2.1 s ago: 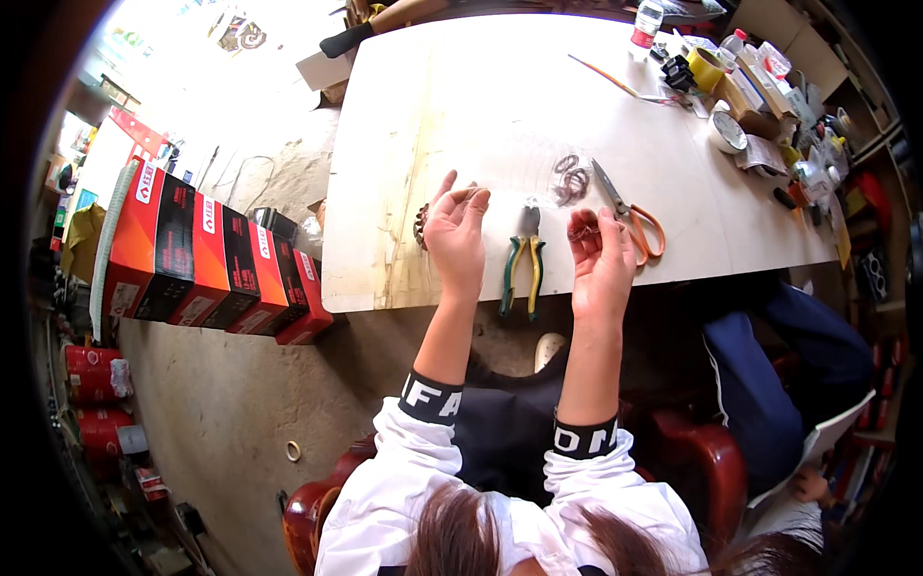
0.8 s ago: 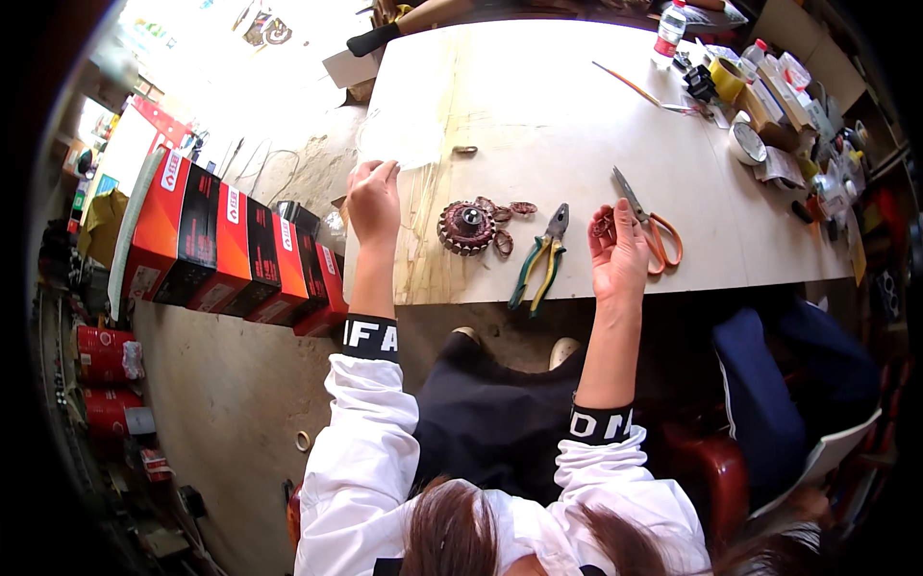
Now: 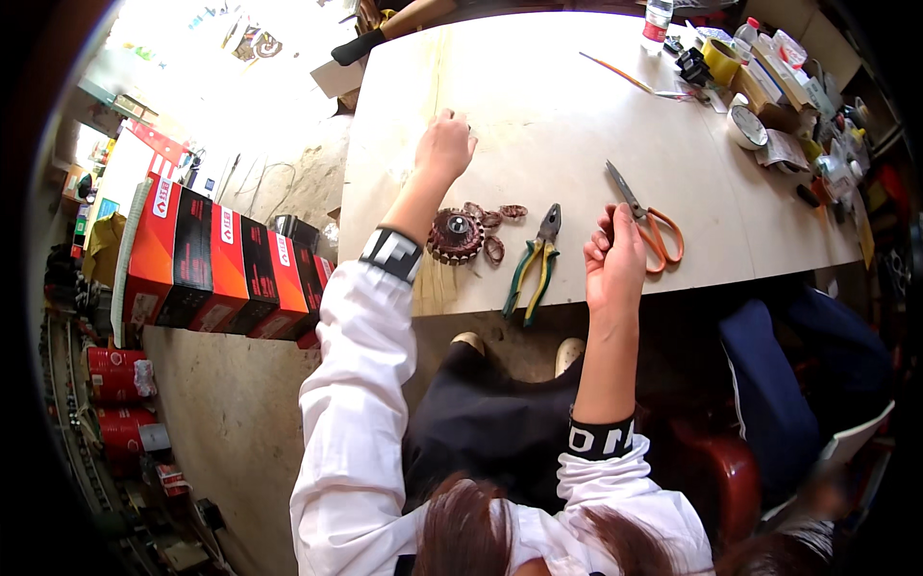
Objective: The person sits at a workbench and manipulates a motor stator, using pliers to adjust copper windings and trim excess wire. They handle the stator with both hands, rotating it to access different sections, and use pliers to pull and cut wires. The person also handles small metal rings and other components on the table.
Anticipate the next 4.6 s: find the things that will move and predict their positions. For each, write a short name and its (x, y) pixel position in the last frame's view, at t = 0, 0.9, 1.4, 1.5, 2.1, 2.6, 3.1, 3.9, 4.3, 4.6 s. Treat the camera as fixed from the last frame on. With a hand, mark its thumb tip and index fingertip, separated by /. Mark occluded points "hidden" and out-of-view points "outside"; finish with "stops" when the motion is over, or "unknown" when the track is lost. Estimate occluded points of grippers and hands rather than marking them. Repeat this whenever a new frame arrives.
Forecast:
small copper wire coil: (607, 230) (563, 227) (571, 233) (572, 234) (581, 241) stops
small copper wire coil: (469, 130) (551, 210) (567, 215) (570, 216) (583, 221) stops
small copper wire coil: (512, 212) (512, 212) (512, 212) (512, 212) (529, 198) (563, 225) (545, 238) (548, 227) (560, 227) (604, 217)
left hand: (468, 136)/(461, 124) (542, 218)/(541, 208) (489, 250)/(487, 235) (500, 255)/(498, 239) (531, 212)/(528, 199) (556, 245)/(551, 218) (544, 254)/(541, 232) (545, 245)/(540, 226) (549, 245)/(550, 230) (483, 241)/(475, 214)
right hand: (622, 205)/(609, 210) (581, 205)/(552, 193) (592, 211)/(572, 214) (591, 214)/(581, 222) (598, 217)/(604, 197) (567, 233)/(552, 206) (558, 248)/(544, 220) (565, 224)/(546, 214) (581, 220)/(563, 216) (607, 211)/(605, 208)

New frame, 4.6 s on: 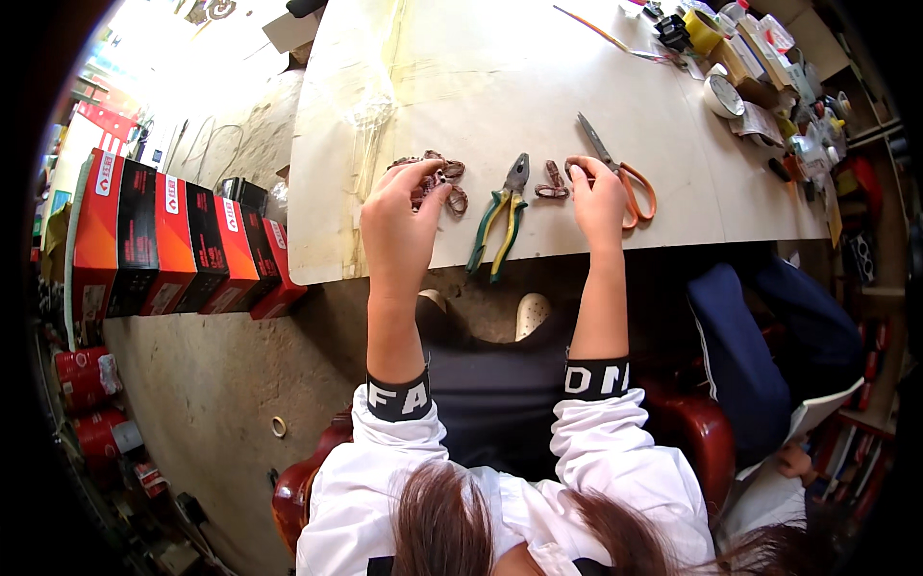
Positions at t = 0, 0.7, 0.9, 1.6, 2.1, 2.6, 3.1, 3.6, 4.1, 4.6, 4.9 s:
oval copper wire coil: (457, 200) (459, 200) (462, 186) (429, 200) (435, 203) (435, 204) (438, 202) (433, 195) (440, 194) (443, 194) (440, 207)
left hand: (448, 191)/(439, 162) (431, 215)/(412, 164) (431, 199)/(405, 154) (436, 211)/(440, 172) (433, 216)/(440, 177) (433, 205)/(440, 180) (438, 193)/(445, 177) (425, 192)/(442, 175) (435, 185)/(448, 175) (439, 187)/(447, 172) (441, 196)/(448, 182)
right hand: (578, 164)/(575, 161) (465, 209)/(476, 191) (468, 197)/(482, 182) (455, 202)/(439, 200) (459, 204)/(440, 206) (457, 204)/(441, 205) (462, 198)/(445, 199) (449, 213)/(443, 203) (451, 209)/(445, 203) (455, 203)/(470, 186) (464, 206)/(468, 197)

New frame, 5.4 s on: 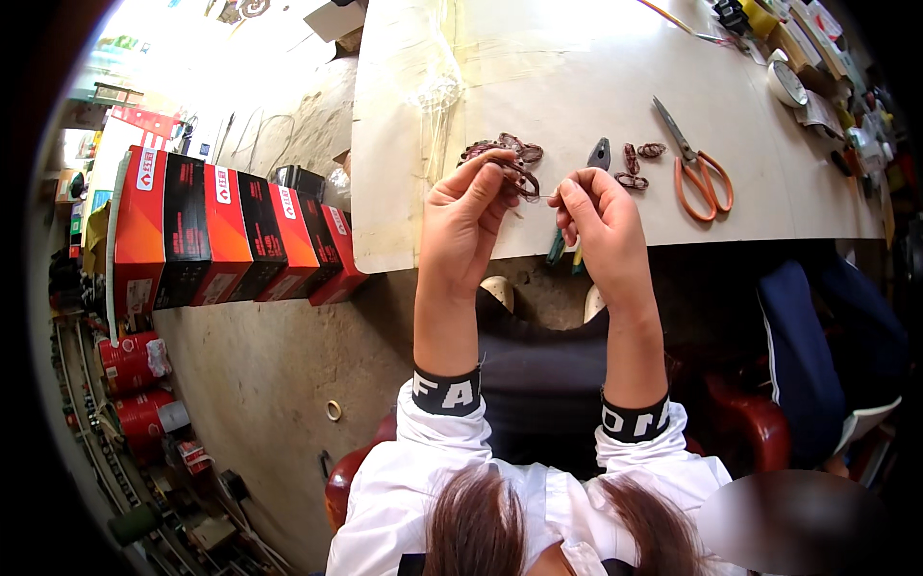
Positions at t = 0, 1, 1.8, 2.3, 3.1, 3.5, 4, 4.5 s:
oval copper wire coil: (521, 180) (533, 168) (543, 198) (561, 205) (577, 206) (563, 222) (535, 168) (525, 179)
left hand: (490, 169)/(509, 155) (519, 180)/(520, 159) (518, 192)/(527, 180) (540, 198)/(548, 185) (555, 200)/(563, 190) (543, 219)/(552, 209) (517, 167)/(522, 162) (501, 175)/(509, 164)
right hand: (564, 184)/(557, 194) (556, 186)/(564, 164) (552, 223)/(535, 226) (574, 188)/(563, 191) (587, 183)/(578, 184) (573, 195)/(574, 193) (545, 191)/(542, 191) (561, 186)/(547, 177)

